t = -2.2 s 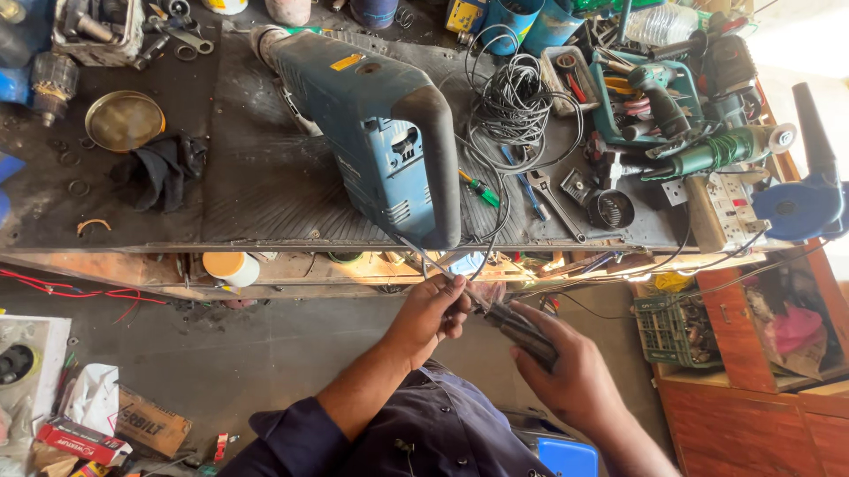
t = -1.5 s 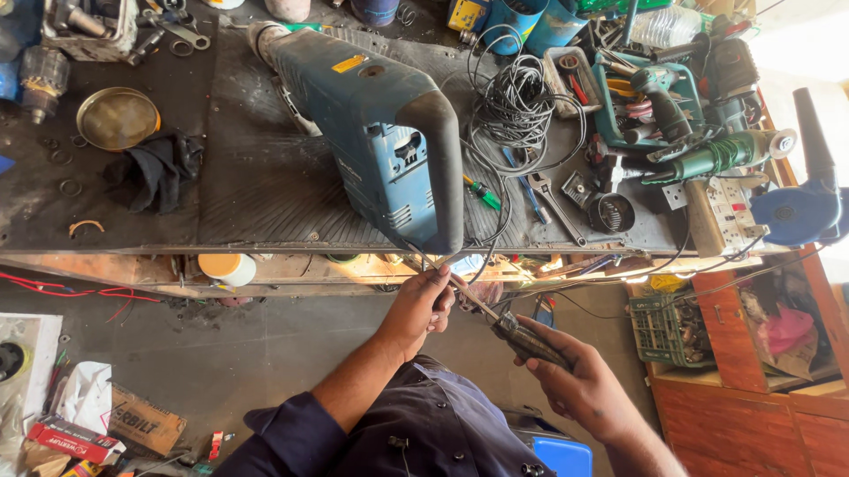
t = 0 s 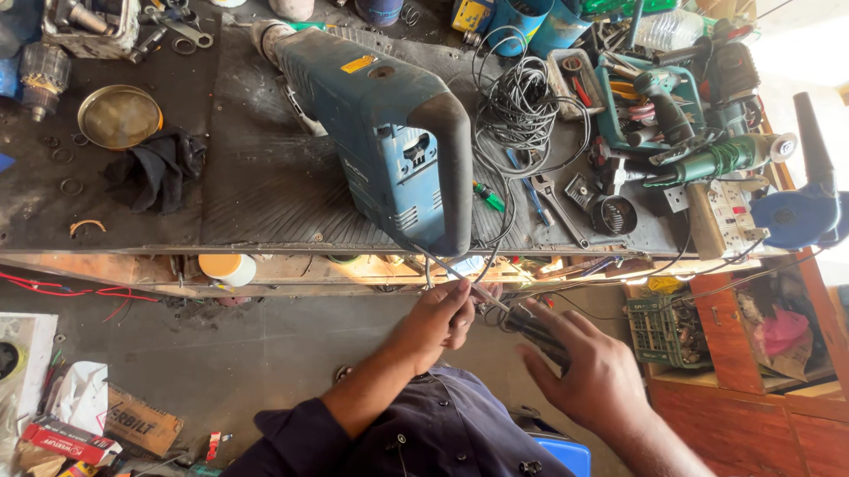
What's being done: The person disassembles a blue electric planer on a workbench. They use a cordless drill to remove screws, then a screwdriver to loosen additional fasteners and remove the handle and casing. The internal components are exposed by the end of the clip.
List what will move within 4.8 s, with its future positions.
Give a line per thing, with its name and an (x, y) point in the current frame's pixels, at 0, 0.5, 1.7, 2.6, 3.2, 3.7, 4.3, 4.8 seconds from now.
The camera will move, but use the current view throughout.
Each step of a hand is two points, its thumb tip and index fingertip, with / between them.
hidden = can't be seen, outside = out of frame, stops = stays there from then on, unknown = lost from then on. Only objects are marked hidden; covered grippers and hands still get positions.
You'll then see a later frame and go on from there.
long screwdriver with dark ribbed handle: (507, 313) (515, 317) (514, 320) (519, 313) (513, 320) (510, 321) (515, 317) (506, 340)
left hand: (460, 281)/(473, 302) (460, 273)/(474, 286) (442, 260)/(452, 273) (457, 270)/(472, 284) (449, 266)/(465, 281) (466, 280)/(470, 293) (455, 274)/(466, 281) (421, 268)/(422, 262)
right hand: (526, 349)/(529, 297) (553, 360)/(554, 336) (545, 363)/(553, 330) (549, 354)/(560, 315) (553, 357)/(556, 339) (546, 371)/(553, 339) (560, 379)/(560, 335) (533, 381)/(519, 333)

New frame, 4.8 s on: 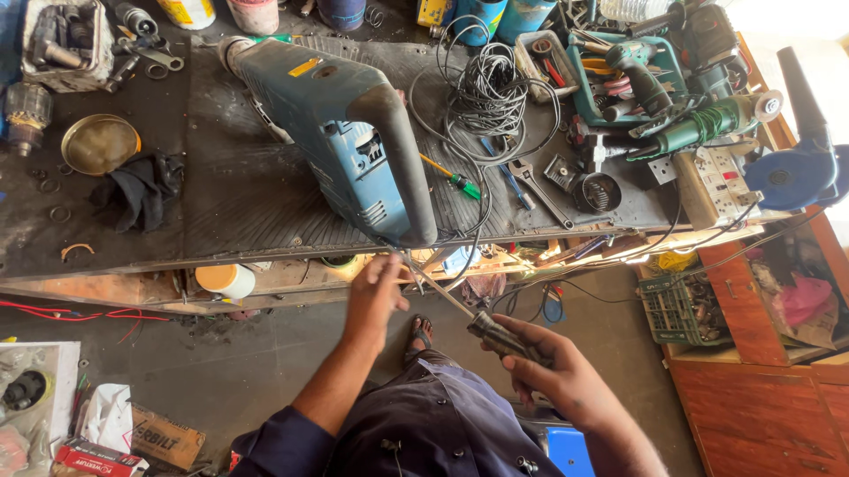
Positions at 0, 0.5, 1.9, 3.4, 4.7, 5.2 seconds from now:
long screwdriver with dark ribbed handle: (483, 325) (480, 330) (485, 340) (683, 254) (512, 269) (507, 268)
left hand: (398, 262)/(401, 257) (381, 243)/(376, 244) (385, 240)/(380, 241) (609, 159)/(615, 175) (468, 243)/(458, 230) (465, 242)/(457, 230)
right hand: (510, 363)/(498, 318) (496, 368)/(488, 324) (504, 382)/(502, 334) (713, 288)/(682, 258) (582, 354)/(575, 319) (576, 356)/(567, 320)

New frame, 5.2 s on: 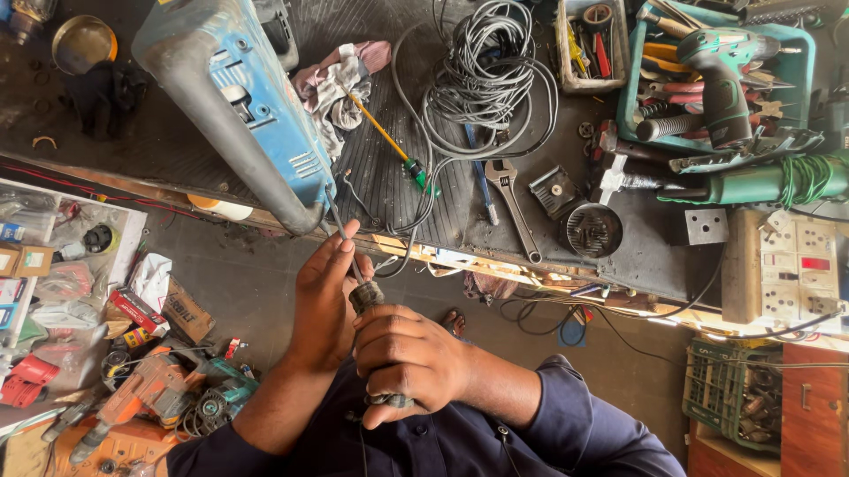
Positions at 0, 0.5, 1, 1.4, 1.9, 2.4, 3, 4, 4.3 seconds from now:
long screwdriver with dark ribbed handle: (365, 293) (353, 283) (346, 285) (346, 377) (361, 359) (378, 324) (369, 319) (194, 174) (166, 236)
blue casing cover with black handle: (243, 114) (243, 114) (243, 114) (243, 114) (243, 114) (243, 114) (243, 114) (248, 124) (236, 140)
left hand: (345, 245)/(360, 226) (350, 268)/(347, 234) (343, 252)/(347, 236) (345, 277)/(359, 254) (342, 267)/(351, 243) (349, 270)/(353, 236) (357, 240)/(333, 238) (260, 194)/(251, 150) (244, 203)/(246, 170)
right hand: (364, 430)/(372, 384) (357, 405)/(354, 384) (321, 431)/(331, 356) (336, 442)/(322, 374) (320, 373)/(334, 345) (337, 315)/(320, 285) (341, 197)/(333, 181) (337, 198)/(339, 196) (556, 234)/(567, 232)

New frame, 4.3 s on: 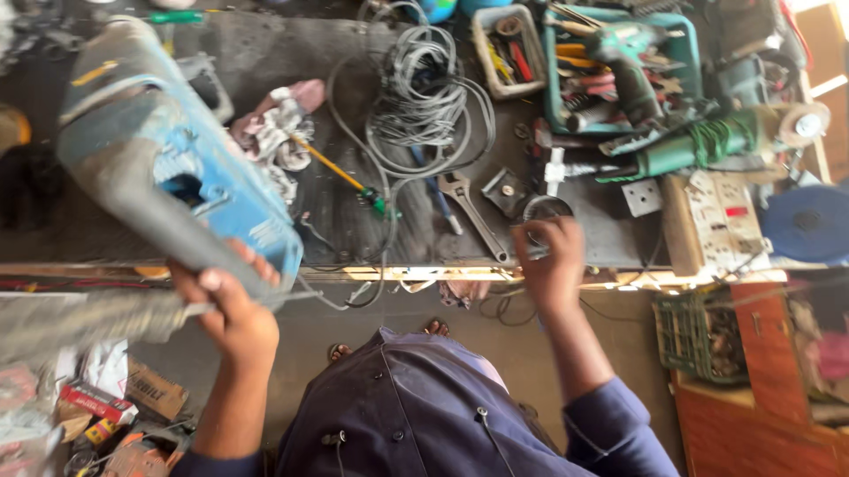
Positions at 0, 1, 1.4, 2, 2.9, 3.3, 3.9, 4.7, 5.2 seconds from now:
long screwdriver with dark ribbed handle: (126, 318) (537, 69) (477, 93) (394, 126) (490, 122) stops
blue casing cover with black handle: (186, 205) (570, 94) (563, 61) (552, 10) stops
left hand: (209, 269)/(203, 234) (624, 78)/(619, 70) unknown
right hand: (517, 232)/(526, 228) (589, 282)/(603, 260) (591, 301)/(603, 278) (523, 266)/(528, 242) (382, 269)/(382, 248) (293, 313)/(291, 298) (710, 254)/(721, 246) (720, 143)/(734, 132) (677, 220)/(689, 204)

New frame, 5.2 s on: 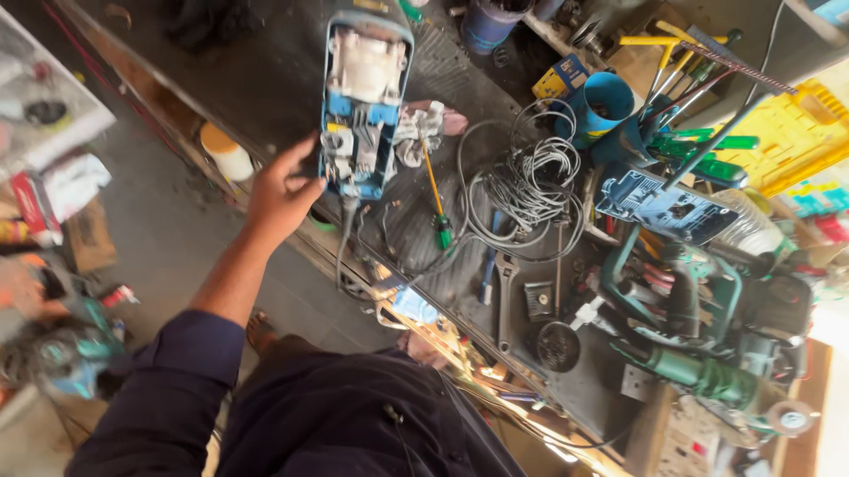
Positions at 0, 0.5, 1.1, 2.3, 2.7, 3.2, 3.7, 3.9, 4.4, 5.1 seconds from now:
blue electric blower with black nozzle: hidden hidden (422, 434) (408, 397) (418, 402) (439, 406) (480, 314) (481, 274) (472, 263) (496, 247)
left hand: (327, 172)/(319, 125) (316, 166)/(320, 134) (338, 220)/(315, 134) (338, 202)/(350, 137) (326, 199)/(337, 142) (258, 174)/(269, 130) (309, 62)/(320, 14) (323, 32)/(341, 0) (318, 29)/(341, 26) (316, 30)/(341, 17)
right hand: (649, 422)/(665, 416) outside/(567, 462) (418, 383)/(434, 375) (403, 328)/(422, 317) (410, 339)/(448, 318) (438, 375)/(466, 360) (516, 290)/(541, 279) (518, 225)/(540, 217) (507, 193)/(544, 199) (532, 188)/(561, 200)

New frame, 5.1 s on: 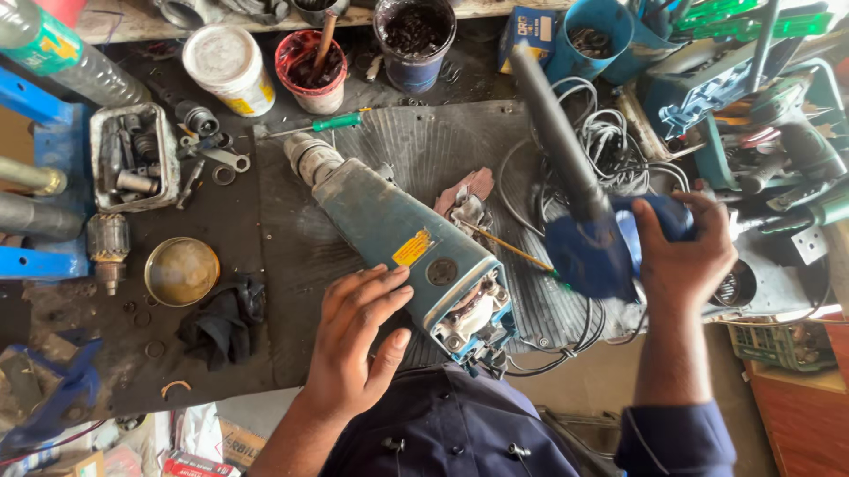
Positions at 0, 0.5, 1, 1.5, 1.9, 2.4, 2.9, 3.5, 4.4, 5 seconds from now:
left hand: (406, 328)/(406, 290) (412, 325)/(406, 286) (502, 367)/(487, 282) (496, 360)/(478, 289) (488, 357)/(473, 296) (485, 347)/(478, 297) (481, 366)/(462, 310) (507, 364)/(447, 313) (240, 329)/(394, 294) (241, 320)/(370, 284)
right hand: (633, 208)/(671, 199) (648, 218)/(683, 203) stops

